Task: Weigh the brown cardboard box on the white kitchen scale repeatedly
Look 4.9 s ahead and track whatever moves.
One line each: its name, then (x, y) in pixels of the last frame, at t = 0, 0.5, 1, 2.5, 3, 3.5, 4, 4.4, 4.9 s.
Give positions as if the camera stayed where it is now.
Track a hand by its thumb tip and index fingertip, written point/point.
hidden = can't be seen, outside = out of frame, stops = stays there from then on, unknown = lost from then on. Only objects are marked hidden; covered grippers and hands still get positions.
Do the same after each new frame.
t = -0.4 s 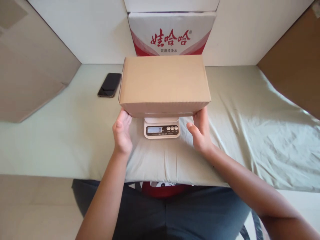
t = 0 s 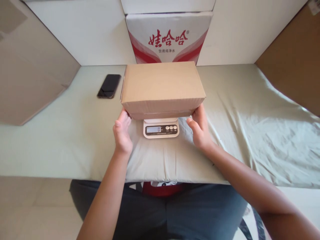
small brown cardboard box: (163, 90) (162, 90) (162, 90) (164, 81) (159, 67) (160, 73) (161, 73) (163, 72) (161, 64)
left hand: (114, 119)/(132, 103) (98, 117)/(110, 98) (106, 106)/(119, 94) (111, 95)/(130, 89) (121, 78)/(133, 74) (126, 81)/(136, 77) (126, 81)/(136, 78) (129, 77)/(140, 77) (123, 71)/(136, 72)
right hand: (187, 118)/(187, 97) (201, 109)/(204, 92) (204, 100)/(200, 92) (200, 101)/(193, 82) (181, 82)/(182, 65) (182, 81)/(184, 73) (182, 83)/(183, 73) (182, 81)/(182, 71) (178, 81)/(182, 65)

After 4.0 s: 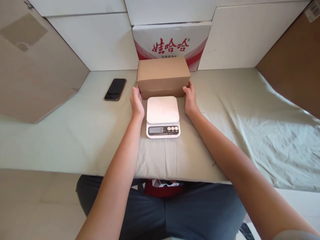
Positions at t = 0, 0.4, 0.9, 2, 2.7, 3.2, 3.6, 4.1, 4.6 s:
small brown cardboard box: (163, 77) (165, 76) (163, 69) (169, 94) stops
left hand: (131, 85)/(140, 82) (134, 81)/(144, 81) (129, 77)/(141, 77) (132, 118)/(136, 105) (117, 119)/(120, 105) (109, 97)/(118, 89) (118, 99)/(127, 90) (119, 101)/(129, 90) (118, 118)/(131, 105)
right hand: (183, 86)/(184, 77) (183, 85)/(183, 76) (179, 85)/(183, 70) (188, 120)/(195, 100) (210, 106)/(207, 97) (205, 103)/(201, 105) (204, 103)/(201, 105) (204, 103)/(200, 106) (206, 109)/(196, 98)

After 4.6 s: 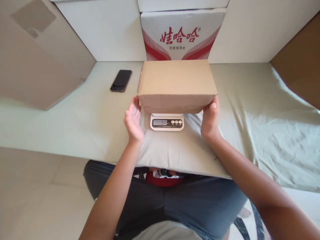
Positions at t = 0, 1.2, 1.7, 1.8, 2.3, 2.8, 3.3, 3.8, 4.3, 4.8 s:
small brown cardboard box: (177, 87) (170, 69) (171, 69) (171, 69) (171, 69) (172, 65) (176, 79) (175, 86) (173, 88) (173, 88)
left hand: (124, 107)/(137, 96) (140, 75)/(148, 73) (129, 77)/(139, 73) (128, 78)/(138, 73) (135, 75)/(148, 72) (139, 73)/(148, 71) (133, 110)/(143, 95) (135, 110)/(144, 99) (127, 108)/(134, 94) (123, 105)/(134, 93)
right hand: (213, 103)/(203, 92) (197, 73)/(192, 67) (204, 74)/(203, 69) (206, 75)/(203, 70) (190, 77)/(185, 72) (189, 75)/(187, 70) (201, 114)/(204, 90) (198, 114)/(200, 92) (209, 108)/(214, 89) (209, 106)/(208, 91)

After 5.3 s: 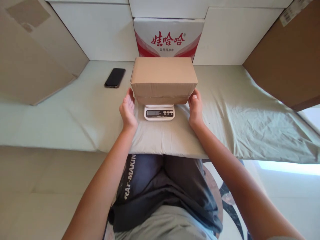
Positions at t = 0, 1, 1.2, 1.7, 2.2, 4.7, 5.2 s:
small brown cardboard box: (163, 81) (163, 81) (163, 81) (163, 81) (163, 81) (161, 68) (160, 63)
right hand: (193, 96)/(190, 87) (195, 95)/(189, 87) (196, 93)/(190, 87) (197, 94)/(190, 86) (196, 95)/(190, 85) (178, 75)/(179, 67) (176, 74)/(176, 65)

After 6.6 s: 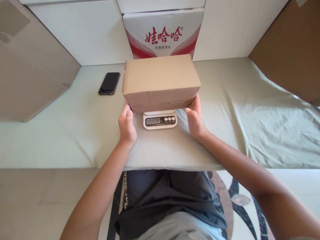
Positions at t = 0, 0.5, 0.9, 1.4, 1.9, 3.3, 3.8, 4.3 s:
small brown cardboard box: (161, 83) (160, 83) (160, 83) (160, 83) (161, 84) (154, 57) (155, 70) (156, 70)
left hand: (128, 110)/(132, 96) (109, 107)/(113, 90) (109, 107)/(116, 90) (116, 107)/(125, 93) (120, 106)/(127, 93) (117, 70)/(129, 69) (123, 75)/(133, 76) (126, 78)/(134, 78)
right hand: (186, 109)/(185, 89) (201, 97)/(202, 81) (196, 98)/(196, 85) (191, 100)/(189, 89) (190, 100)/(186, 90) (181, 68)/(180, 54) (177, 76)/(176, 73) (180, 76)/(174, 71)

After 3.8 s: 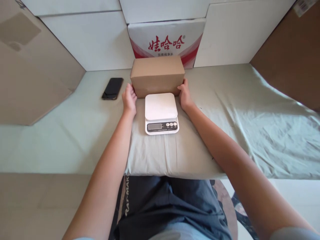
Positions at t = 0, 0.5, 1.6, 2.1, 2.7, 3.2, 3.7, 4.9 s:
small brown cardboard box: (158, 76) (159, 76) (164, 82) (165, 90) (164, 89) (158, 67) (160, 75) (159, 75)
left hand: (127, 81)/(136, 81) (129, 83)/(136, 83) (128, 116)/(134, 99) (129, 114)/(135, 102) (131, 114)/(135, 101) (126, 76)/(137, 75) (128, 82)/(139, 83) (131, 81)/(139, 86)
right hand: (179, 82)/(178, 78) (182, 82)/(176, 77) (191, 111)/(192, 89) (187, 112)/(189, 92) (188, 110)/(190, 88) (184, 69)/(182, 62) (175, 99)/(186, 80) (175, 83)/(176, 74)

